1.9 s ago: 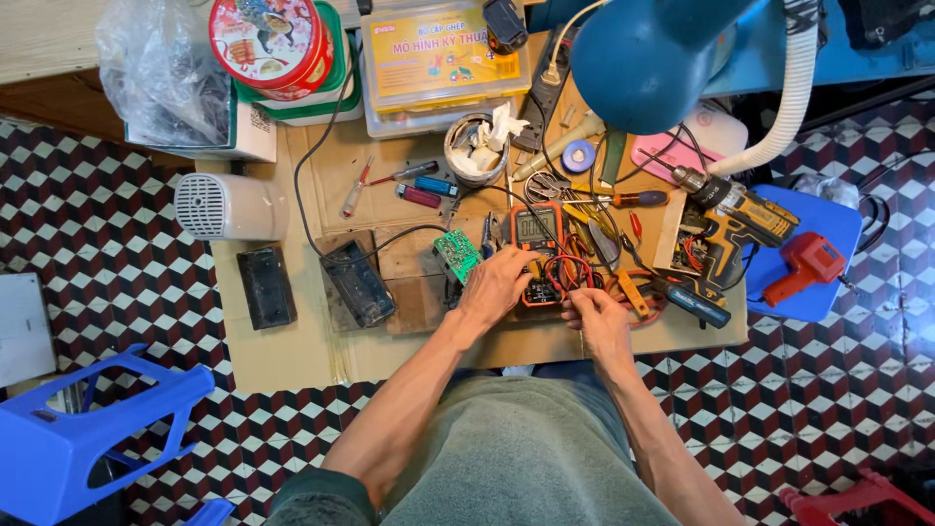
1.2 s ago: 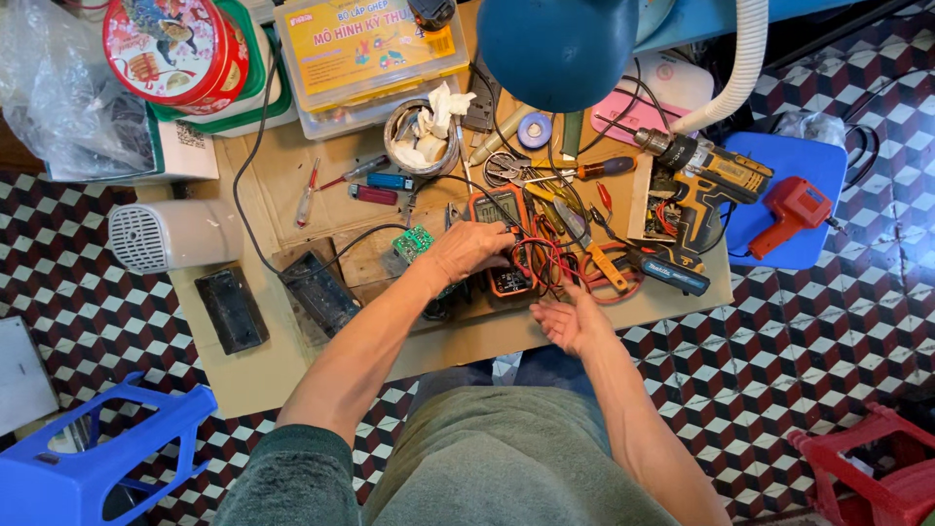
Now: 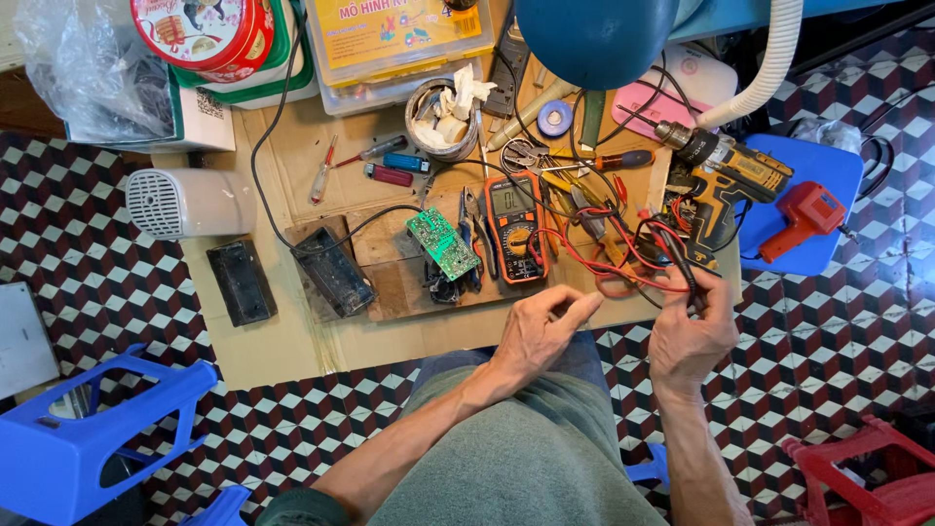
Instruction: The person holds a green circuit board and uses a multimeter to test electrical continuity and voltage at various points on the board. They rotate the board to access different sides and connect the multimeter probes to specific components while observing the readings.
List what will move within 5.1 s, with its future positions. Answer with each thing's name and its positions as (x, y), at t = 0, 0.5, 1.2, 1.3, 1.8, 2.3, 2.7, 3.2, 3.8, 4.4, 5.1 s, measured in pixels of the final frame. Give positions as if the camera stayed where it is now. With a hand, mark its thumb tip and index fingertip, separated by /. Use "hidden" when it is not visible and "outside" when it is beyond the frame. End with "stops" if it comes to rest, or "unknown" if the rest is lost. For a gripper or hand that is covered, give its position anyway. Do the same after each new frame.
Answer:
orange digital multimeter: (516, 228) (516, 228) (516, 228) (516, 228) (516, 228) (516, 228) (541, 242) (534, 243) (534, 243) (540, 229) (542, 229)
red test probe with lead: (672, 256) (511, 196) (441, 378) (441, 373) (446, 335) (703, 345) (809, 330) outside outside (634, 263) (605, 236)
black test probe with lead: (684, 275) (520, 199) (432, 375) (434, 366) (436, 329) (693, 331) (788, 331) outside outside (625, 269) (598, 239)
left hand: (591, 306)/(586, 312) (525, 207)/(509, 216) (434, 401)/(447, 387) (432, 393)/(454, 368) (440, 353)/(453, 349) (692, 426)/(678, 366) (619, 354)/(621, 342) (657, 330)/(655, 261) (689, 392)/(699, 385) (544, 259)/(513, 251) (520, 258)/(503, 241)
right hand: (676, 273)/(683, 274) (569, 286)/(570, 280) (528, 239)/(537, 256) (527, 237)/(533, 250) (533, 240)/(530, 253) (671, 336)/(645, 323) (798, 297)/(763, 300) outside outside (619, 282)/(627, 259) (588, 246)/(588, 229)

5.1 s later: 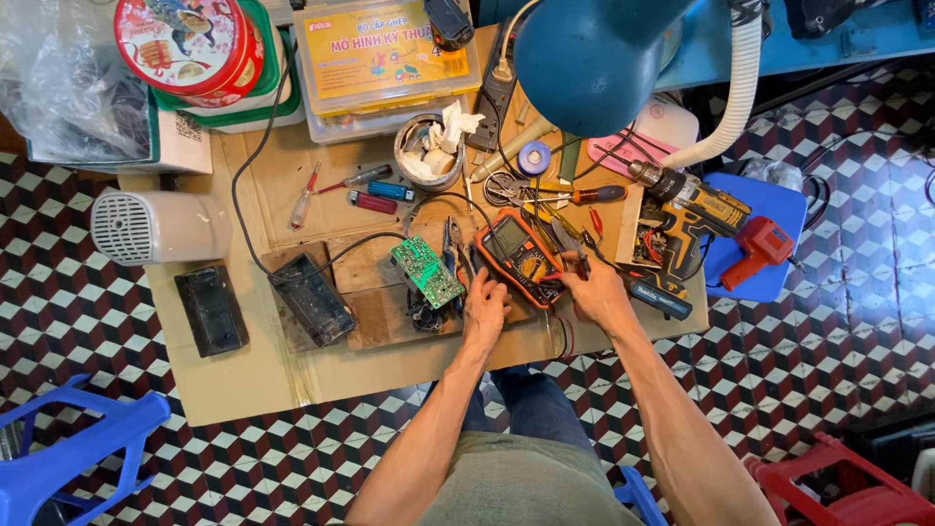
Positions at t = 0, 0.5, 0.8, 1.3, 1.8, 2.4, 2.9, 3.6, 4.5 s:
orange digital multimeter: (522, 257) (526, 253) (522, 258) (519, 256) (516, 267) (510, 260) (500, 260) (516, 259) (516, 259)
red test probe with lead: (583, 264) (620, 266) (561, 276) (672, 217) (676, 279) (595, 335) (601, 345) (755, 405) (756, 409)
black test probe with lead: (576, 267) (613, 266) (553, 275) (683, 216) (686, 280) (605, 333) (625, 354) (771, 414) (773, 408)
left hand: (500, 286)/(482, 269) (518, 297)/(508, 284) (532, 292)/(522, 287) (512, 292)/(502, 285) (501, 311)/(497, 302) (517, 294)/(513, 291) (499, 306)/(505, 306) (545, 381)/(538, 356) (503, 365)/(502, 362)
right hand: (567, 274)/(566, 257) (590, 275)/(580, 252) (548, 282)/(547, 268) (643, 217)/(642, 217) (655, 278)/(647, 267) (587, 324)/(576, 310) (619, 337)/(596, 310) (783, 397)/(755, 362) (781, 383)/(742, 357)

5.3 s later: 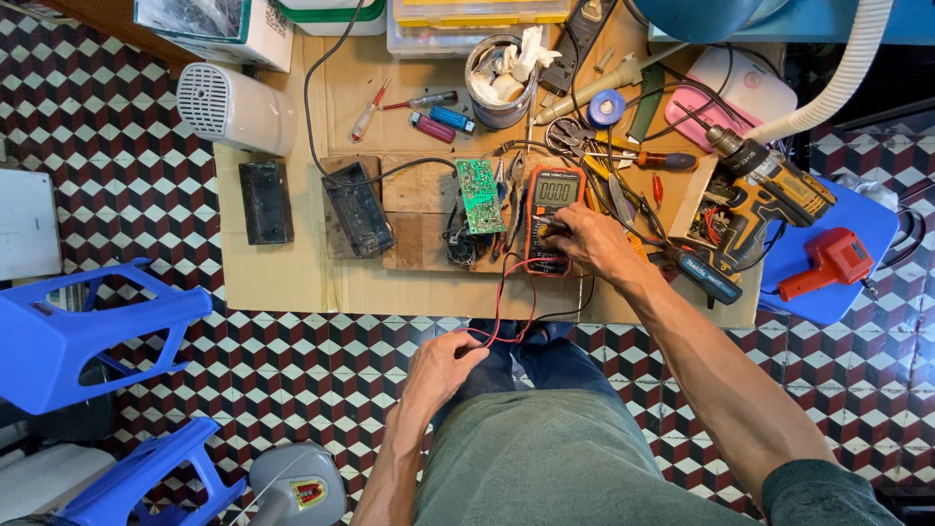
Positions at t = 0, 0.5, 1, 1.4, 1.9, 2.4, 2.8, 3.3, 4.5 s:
red test probe with lead: (573, 238) (569, 233) (567, 228) (675, 299) (828, 369) (576, 329) outside (35, 359) (203, 435)
black test probe with lead: (564, 226) (560, 225) (561, 221) (698, 284) (869, 374) (599, 326) outside (23, 338) (108, 413)
left hand: (484, 353)/(478, 348) (488, 352)/(481, 350) (488, 349)/(480, 345) (565, 339)/(566, 334) (605, 361)/(599, 333) (612, 382)/(630, 362) outside (97, 330)/(99, 319) (154, 423)/(171, 388)
right hand: (551, 243)/(558, 227) (560, 241)/(562, 229) (554, 232)/(557, 227) (680, 273)/(664, 266) (847, 363)/(818, 355) (626, 426)/(603, 354) (547, 418)/(545, 405) (588, 382)/(581, 374) (531, 432)/(536, 399)

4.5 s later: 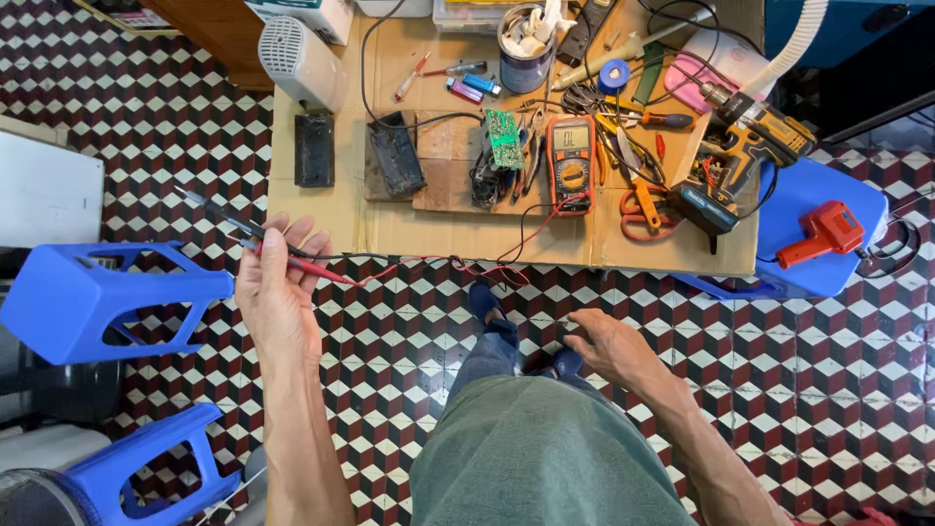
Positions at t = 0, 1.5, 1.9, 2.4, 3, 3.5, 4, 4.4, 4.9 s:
green circuit board: (504, 139) (504, 139) (504, 139) (501, 136) (507, 137) (510, 129) (537, 88) (535, 94) (551, 130)
red test probe with lead: (299, 263) (585, 255) (790, 204) (625, 156) (557, 161) (574, 167) (573, 127) (579, 124) (592, 125)
black test probe with lead: (234, 221) (607, 252) (374, 164) (478, 120) (481, 149) (479, 140) (502, 108) (502, 113) (516, 144)
left hand: (268, 235)/(278, 220) (607, 302)/(564, 233) (391, 174)/(393, 167) (496, 124)/(479, 130) (501, 151)/(486, 166) (508, 147)/(480, 141) (517, 122)/(508, 86) (511, 131)/(510, 92) (540, 152)/(530, 142)
right hand: (567, 339)/(570, 316) (587, 259)/(579, 263) (808, 167)/(785, 168) (626, 157)/(626, 148) (562, 149)/(553, 153) (575, 138)/(563, 148) (569, 96)/(554, 95) (575, 104)/(559, 100) (579, 116)/(574, 124)

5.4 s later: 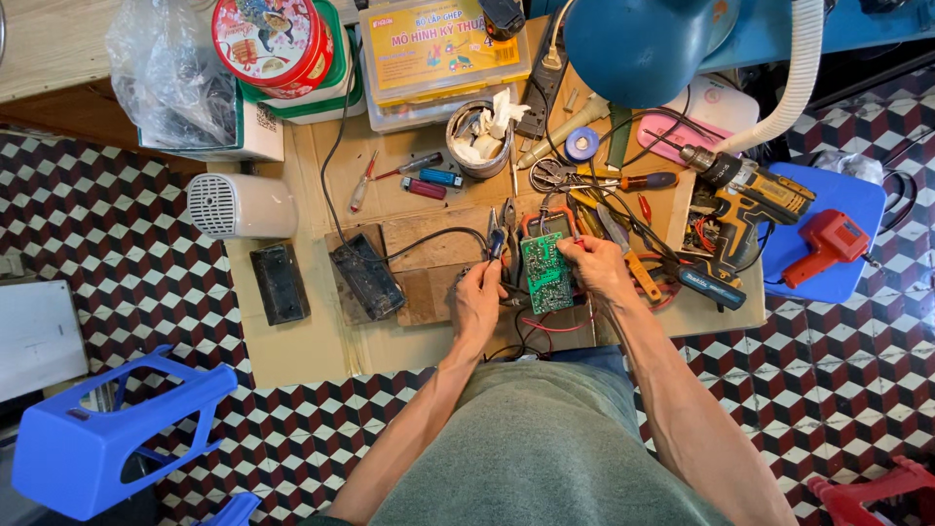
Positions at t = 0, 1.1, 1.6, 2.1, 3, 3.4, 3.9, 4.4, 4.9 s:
red test probe with lead: (580, 248) (583, 281) (578, 245) (573, 236) (560, 231) (556, 238) stops
black test probe with lead: (488, 263) (517, 279) (499, 239) (511, 246) (496, 242) stops
left hand: (498, 263)/(505, 269) (545, 287)/(536, 262) (520, 232)/(509, 224) (522, 246)/(519, 225) (513, 241)/(505, 238) (515, 241)/(508, 238) stops
right hand: (561, 244)/(561, 252) (567, 278)/(560, 271) (558, 241)/(555, 244) (575, 226)/(557, 237) (548, 235)/(546, 232) (540, 239)/(541, 238) stops

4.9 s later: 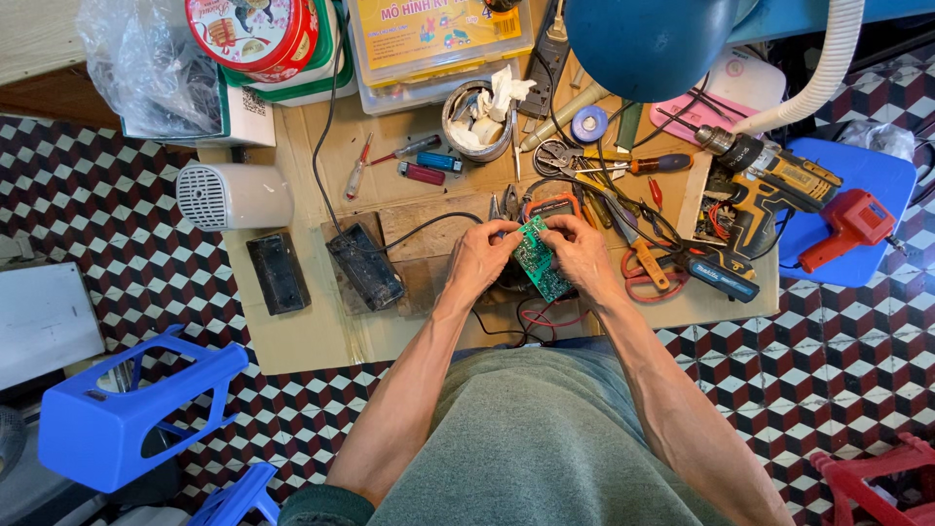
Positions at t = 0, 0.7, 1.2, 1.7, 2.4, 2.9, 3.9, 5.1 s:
green circuit board: (541, 259) (538, 259) (533, 263) (499, 282) (514, 290) stops
red test probe with lead: (561, 229) (556, 233) (552, 241) (517, 257) (534, 264) stops
black test probe with lead: (500, 235) (500, 241) (498, 249) (468, 265) (489, 264) stops
left hand: (519, 237)/(517, 231) (515, 238)/(514, 232) (514, 244)/(511, 237) (480, 260)/(478, 253) (501, 263)/(501, 258) stops
right hand: (543, 235)/(541, 229) (538, 235)/(546, 226) (535, 242)/(541, 234) (501, 260)/(507, 250) (519, 264)/(526, 256) stops

